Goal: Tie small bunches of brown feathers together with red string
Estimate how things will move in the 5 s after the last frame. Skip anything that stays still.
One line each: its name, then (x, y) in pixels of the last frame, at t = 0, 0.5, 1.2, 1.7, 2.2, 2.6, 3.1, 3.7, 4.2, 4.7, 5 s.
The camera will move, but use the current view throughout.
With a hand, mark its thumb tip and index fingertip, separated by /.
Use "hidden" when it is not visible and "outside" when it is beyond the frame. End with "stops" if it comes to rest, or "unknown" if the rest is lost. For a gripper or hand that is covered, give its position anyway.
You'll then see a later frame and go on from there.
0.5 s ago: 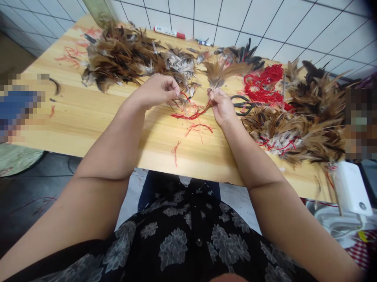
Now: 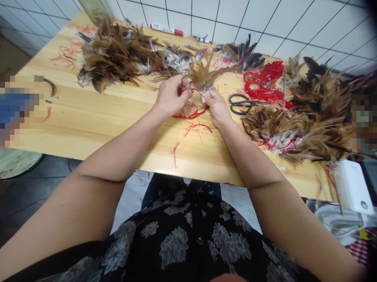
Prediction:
small bunch of brown feathers: (203, 78) (199, 82) (196, 91) (178, 104) (202, 77) (201, 76) stops
left hand: (190, 90)/(188, 92) (194, 101)/(194, 96) (195, 100)/(191, 105) (191, 102)/(183, 100) (201, 92)/(187, 96) (199, 87)/(189, 91) (197, 84)/(189, 87) (196, 88)/(190, 88) (191, 97)/(188, 98) (203, 101)/(188, 99) (202, 96)/(188, 97)
right hand: (197, 85)/(205, 102) (193, 85)/(202, 101) (200, 102)/(196, 108) (183, 105)/(190, 113) (191, 100)/(201, 99) (188, 98)/(200, 99) (187, 99)/(200, 100) (189, 97)/(201, 98) (191, 99)/(200, 99) (189, 99)/(200, 98) (188, 100)/(200, 99)

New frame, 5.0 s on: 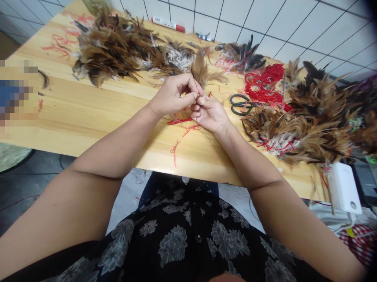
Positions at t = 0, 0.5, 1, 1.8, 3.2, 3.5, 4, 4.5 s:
small bunch of brown feathers: (201, 73) (203, 70) (200, 69) (199, 72) (202, 78) (202, 78) (200, 79) (202, 84)
left hand: (203, 95)/(190, 96) (201, 90)/(193, 93) (195, 95)/(195, 94) (196, 97)/(195, 94) (202, 97)/(196, 96) (202, 96)/(195, 97) (203, 87)/(196, 93) (201, 93)/(197, 94)

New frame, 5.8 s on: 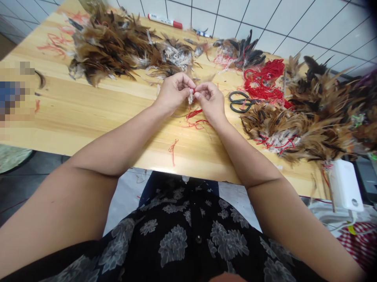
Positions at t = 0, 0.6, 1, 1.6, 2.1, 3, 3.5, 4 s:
small bunch of brown feathers: (191, 97) (192, 99) (194, 100) (198, 95) (197, 88) (200, 85) (199, 86) (197, 88)
right hand: (188, 89)/(193, 91) (194, 91)/(194, 93) (194, 94)/(196, 97) (199, 99)/(201, 101) (192, 89)/(198, 93) (189, 90)/(199, 99) (196, 98)/(204, 99) (197, 96)/(205, 102)

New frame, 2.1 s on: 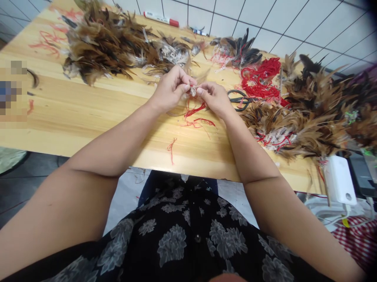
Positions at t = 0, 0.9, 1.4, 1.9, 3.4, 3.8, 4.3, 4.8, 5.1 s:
piece of red string: (195, 87) (197, 90) (198, 90) (197, 91) (195, 92) (193, 95) (194, 94) (195, 96) (194, 98)
right hand: (190, 87)/(195, 92) (187, 89)/(197, 98) (194, 96)/(202, 97) (195, 94)/(203, 100) (195, 93)/(195, 93) (196, 95)/(192, 90) (197, 97)/(192, 95) (193, 94)/(193, 95) (193, 96)/(192, 98)

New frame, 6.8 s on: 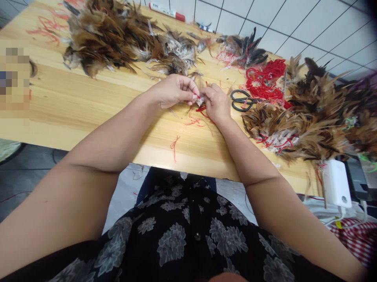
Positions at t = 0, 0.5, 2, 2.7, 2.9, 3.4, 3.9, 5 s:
piece of red string: (198, 99) (195, 98) (196, 98) (197, 96) (198, 95) (199, 94) stops
left hand: (202, 101)/(194, 97) (200, 101)/(190, 94) (201, 101)/(192, 94) (196, 97)/(193, 94) (199, 96)/(194, 93) (198, 94)/(196, 93) (201, 91)/(196, 91) (200, 96)/(195, 92)
right hand: (200, 94)/(198, 97) (198, 96)/(196, 97) (205, 98)/(198, 96) (206, 95)/(200, 96) (203, 97)/(197, 95) (205, 81)/(201, 84) (201, 90)/(198, 89) (198, 91)/(196, 93)

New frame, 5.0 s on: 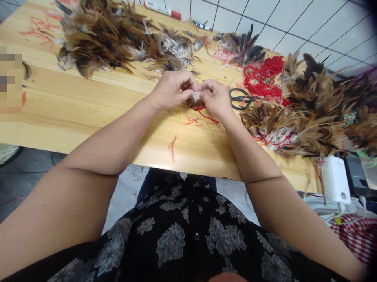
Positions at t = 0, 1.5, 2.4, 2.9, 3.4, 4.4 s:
small bunch of brown feathers: (196, 97) (198, 94) (226, 83) (220, 93) (218, 84) (274, 69)
piece of red string: (197, 90) (201, 91) (210, 93) (203, 99) (203, 94) (254, 94)
left hand: (198, 95)/(193, 91) (198, 87)/(193, 86) (211, 100)/(201, 98) (207, 107)/(202, 101) (211, 100)/(199, 95) (202, 96)/(195, 89)
right hand: (195, 90)/(193, 92) (201, 92)/(204, 95) (201, 84)/(216, 95) (196, 88)/(207, 100) (198, 86)/(212, 94) (254, 89)/(263, 100)

